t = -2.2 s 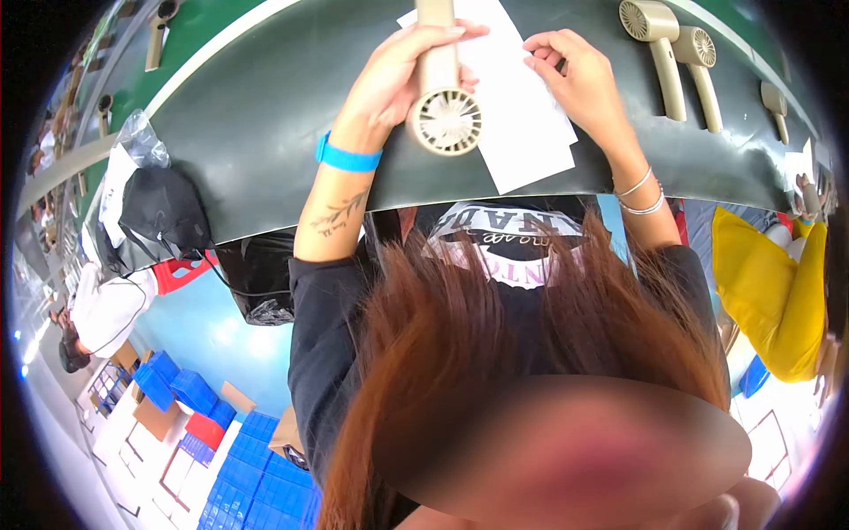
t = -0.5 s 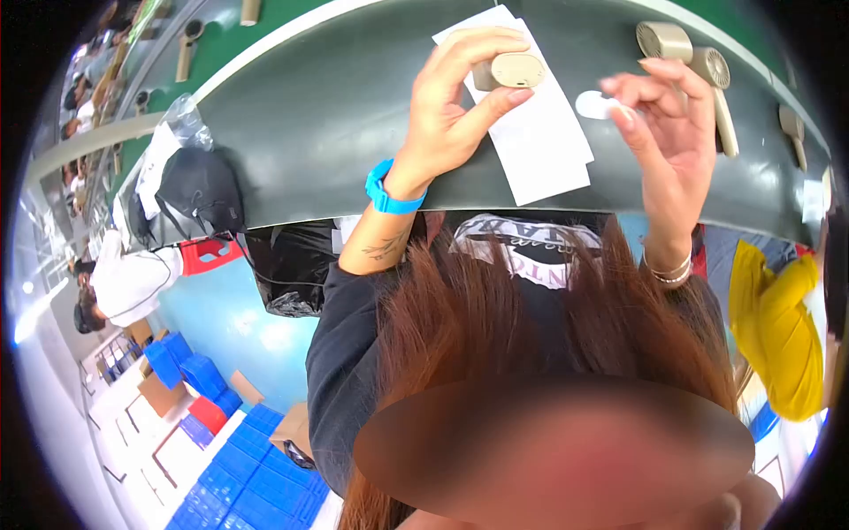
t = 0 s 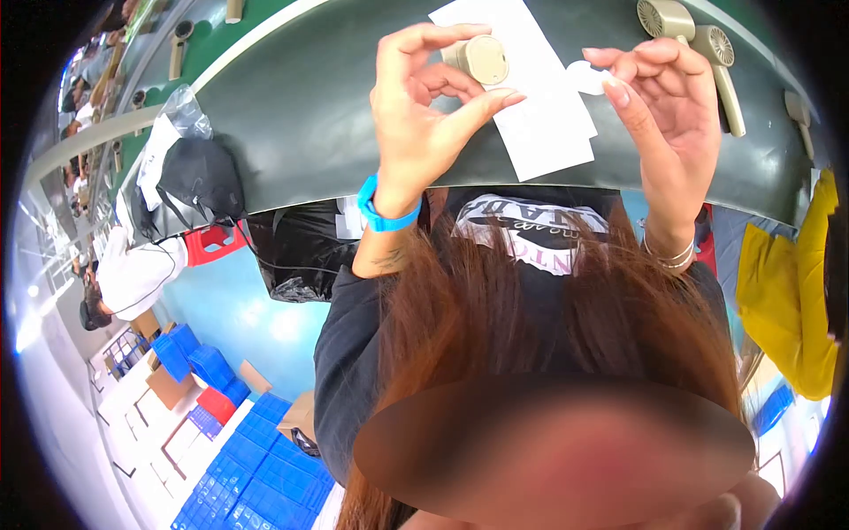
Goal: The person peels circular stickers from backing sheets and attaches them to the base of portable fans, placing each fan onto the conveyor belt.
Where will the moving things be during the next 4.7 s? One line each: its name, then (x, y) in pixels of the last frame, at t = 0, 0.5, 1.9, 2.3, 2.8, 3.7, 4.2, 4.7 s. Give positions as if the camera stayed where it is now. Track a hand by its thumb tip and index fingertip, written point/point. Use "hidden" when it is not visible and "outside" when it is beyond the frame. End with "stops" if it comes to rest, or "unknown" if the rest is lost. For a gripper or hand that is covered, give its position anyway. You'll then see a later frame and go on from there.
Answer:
beige handheld fan: (478, 58) (497, 64) (516, 62) (520, 62) (530, 62) (475, 61) (471, 30) (477, 42)
round white sticker: (585, 77) (540, 92) (547, 99) (552, 101) (564, 104) (476, 69) (476, 29) (483, 46)
left hand: (503, 95)/(464, 24) (514, 105)/(495, 59) (526, 112)/(534, 69) (534, 116)/(538, 71) (545, 114)/(551, 73) (491, 70)/(464, 48) (483, 52)/(449, 6) (487, 66)/(456, 18)
right hand: (609, 89)/(632, 47) (571, 95)/(590, 46) (576, 100)/(594, 58) (580, 104)/(597, 53) (597, 103)/(620, 58) (496, 72)/(480, 38) (490, 43)/(464, 8) (499, 48)/(471, 16)

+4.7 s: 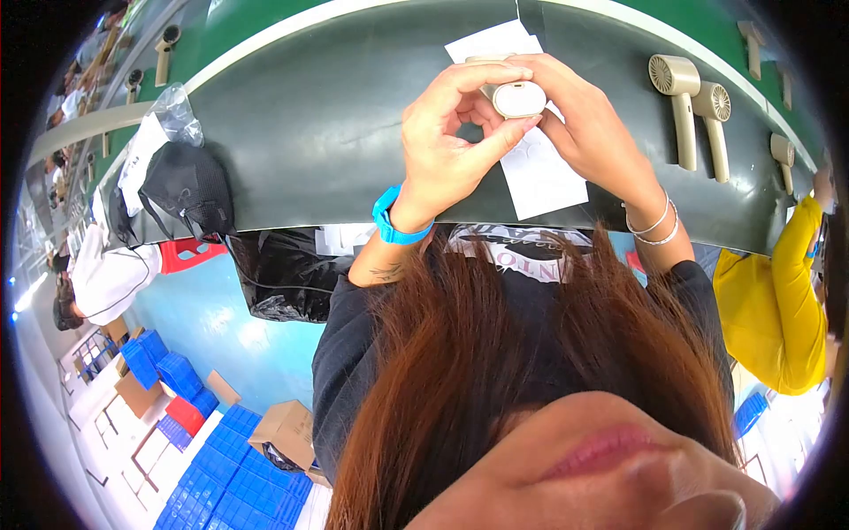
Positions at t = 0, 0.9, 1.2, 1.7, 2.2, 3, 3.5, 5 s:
beige handheld fan: (512, 94) (513, 108) (511, 110) (507, 117) outside hidden hidden hidden
round white sticker: (519, 99) (517, 108) (513, 111) (509, 119) outside outside stops
left hand: (522, 122)/(505, 72) (521, 145)/(512, 74) (522, 138)/(516, 84) (509, 124)/(496, 98) outside outside outside (468, 123)/(455, 76)
right hand: (531, 103)/(513, 68) (509, 124)/(513, 78) (506, 127)/(510, 83) (507, 129)/(503, 89) outside unknown

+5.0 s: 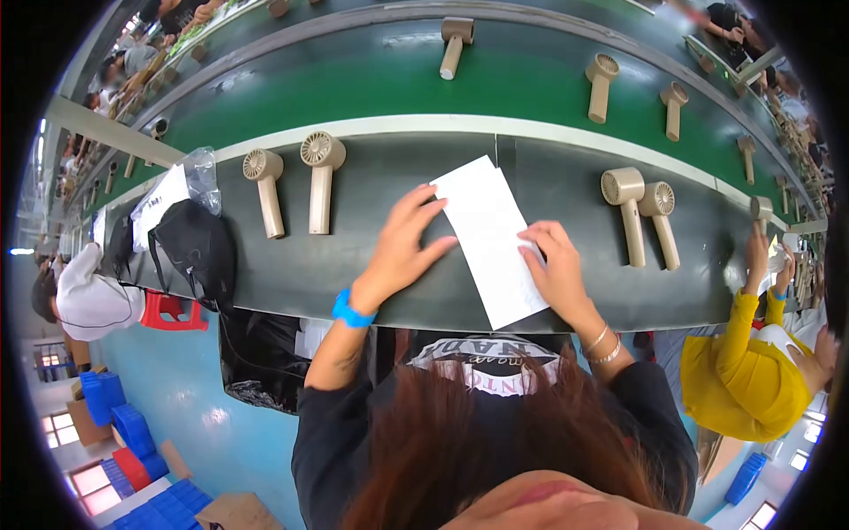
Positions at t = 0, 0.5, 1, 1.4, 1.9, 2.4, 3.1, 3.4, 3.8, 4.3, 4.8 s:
beige handheld fan: (454, 45) (454, 45) (454, 45) (402, 38) (217, 144) (224, 152) (231, 167) stops
beige handheld fan: (600, 85) (600, 85) (600, 85) (600, 85) (600, 85) (545, 90) (494, 220) (500, 222) (503, 222) (507, 220) (509, 219)
round white sticker: hidden hidden hidden (501, 191) (573, 122) (585, 35) (547, 258) (530, 248) stops
left hand: (446, 243)/(439, 203) (491, 262)/(484, 202) (491, 260)/(483, 201) (404, 62)/(391, 49) (221, 172)/(210, 159) (257, 169)/(244, 149) (506, 256)/(505, 216) (515, 274)/(510, 226) stops
right hand: (522, 252)/(524, 237) (497, 230)/(503, 221) (503, 223)/(507, 221) (530, 210)/(533, 207) (558, 152)/(567, 132) (549, 90)/(580, 54) (550, 262)/(564, 241) (537, 261)/(569, 213) (536, 261)/(564, 218) stops

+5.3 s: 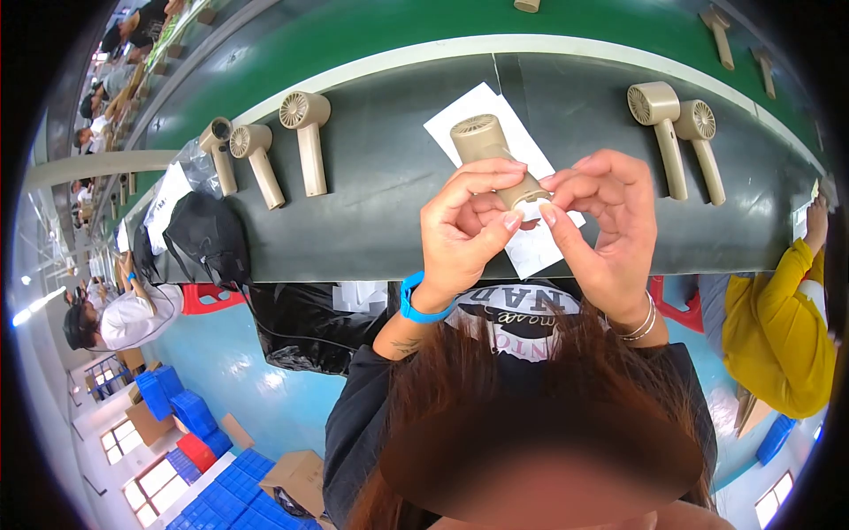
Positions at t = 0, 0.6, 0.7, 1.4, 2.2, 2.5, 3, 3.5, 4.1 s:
beige handheld fan: (496, 159) (504, 158) (506, 159) (475, 148) (242, 48) stops
beige handheld fan: (527, 5) (527, 5) (527, 5) (527, 5) (527, 5) (527, 5) (527, 5) outside (457, 151)
round white sticker: (531, 209) (558, 204) (562, 205) (470, 193) (346, 34) (315, 4) stops
round white sticker: hidden hidden hidden hidden hidden hidden hidden (571, 104) (517, 184)
left hand: (519, 215)/(517, 175) (528, 211)/(525, 177) (531, 212)/(528, 178) (468, 182)/(472, 153) (411, 24)/(406, 4) (494, 167)/(496, 113) (493, 165)/(493, 114) outside (509, 195)/(491, 149)
right hand: (550, 209)/(581, 160) (561, 209)/(590, 164) (565, 208)/(593, 162) (519, 188)/(510, 133) (524, 135)/(523, 131) (524, 136)/(524, 130) (533, 140)/(533, 136) (591, 115)/(599, 108) (544, 184)/(568, 140)

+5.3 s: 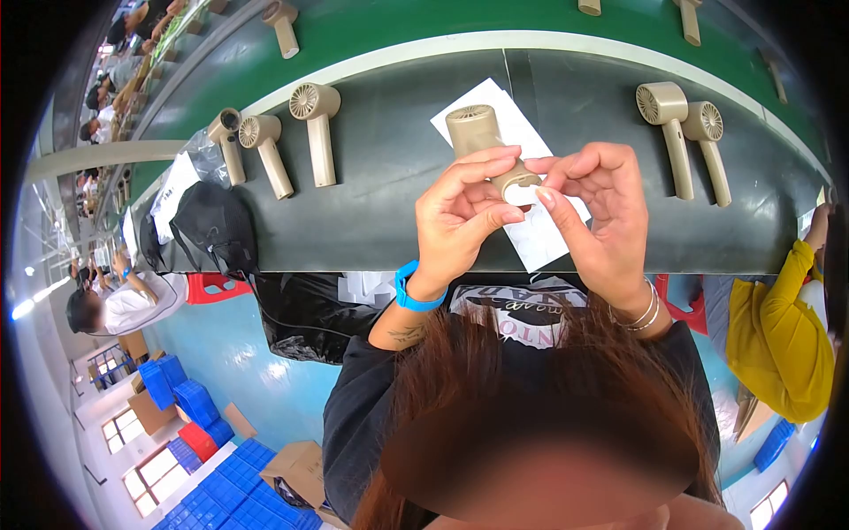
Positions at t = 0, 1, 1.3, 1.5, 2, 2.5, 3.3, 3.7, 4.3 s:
beige handheld fan: (488, 148) (506, 150) (505, 152) (478, 120) outside (292, 7) stops
beige handheld fan: (589, 7) (589, 7) (589, 7) (589, 7) (589, 7) (589, 7) outside (468, 73) (489, 132)
round white sticker: (521, 193) (605, 185) (591, 195) (522, 151) outside (383, 8) stops
round white sticker: hidden hidden hidden hidden hidden hidden (537, 125) (564, 145) (522, 174)
left hand: (519, 211)/(509, 160) (527, 208)/(520, 165) (528, 211)/(523, 170) (507, 179)/(496, 145) outside (470, 146)/(476, 110) outside (495, 113)/(463, 77) (510, 188)/(504, 146)
right hand: (547, 192)/(570, 162) (550, 192)/(571, 167) (550, 197)/(570, 160) (566, 167)/(596, 128) (532, 136)/(531, 123) (507, 143)/(511, 137) (541, 126)/(544, 121) (572, 145)/(582, 124) (542, 175)/(560, 143)

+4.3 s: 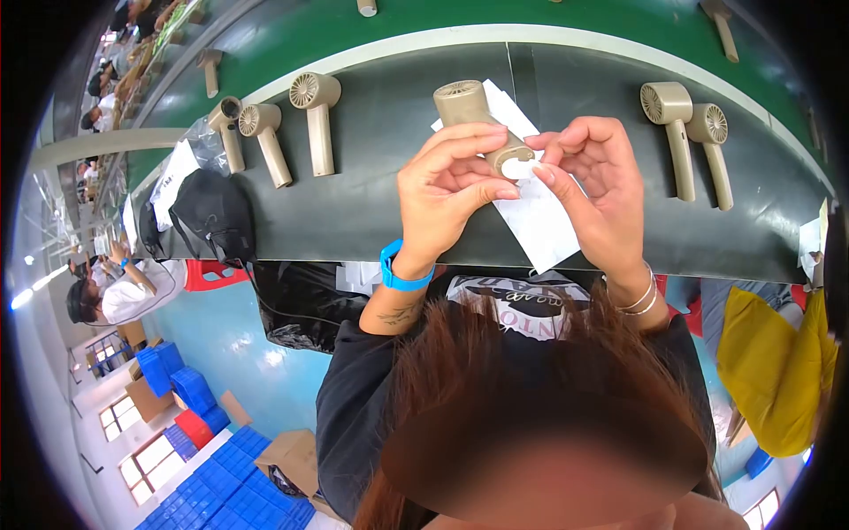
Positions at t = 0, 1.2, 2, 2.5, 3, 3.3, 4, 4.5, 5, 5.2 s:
beige handheld fan: (480, 125) (491, 123) (503, 122) (506, 126) outside outside outside stops
round white sticker: (519, 168) (525, 172) (531, 172) (539, 176) outside outside outside stops
round white sticker: hidden hidden hidden hidden hidden hidden hidden hidden (556, 122) (582, 114)
left hand: (507, 182)/(501, 139) (509, 185)/(504, 144) (513, 180)/(508, 148) (519, 184)/(516, 158) outside outside (489, 166)/(479, 109) (489, 168)/(478, 110) outside outside
right hand: (539, 170)/(558, 139) (540, 171)/(559, 142) (541, 171)/(560, 147) (544, 175)/(561, 148) (543, 113)/(556, 95) (535, 124)/(532, 112) (500, 131)/(503, 122) (503, 132)/(507, 129) (558, 119)/(563, 112) (597, 118)/(600, 112)

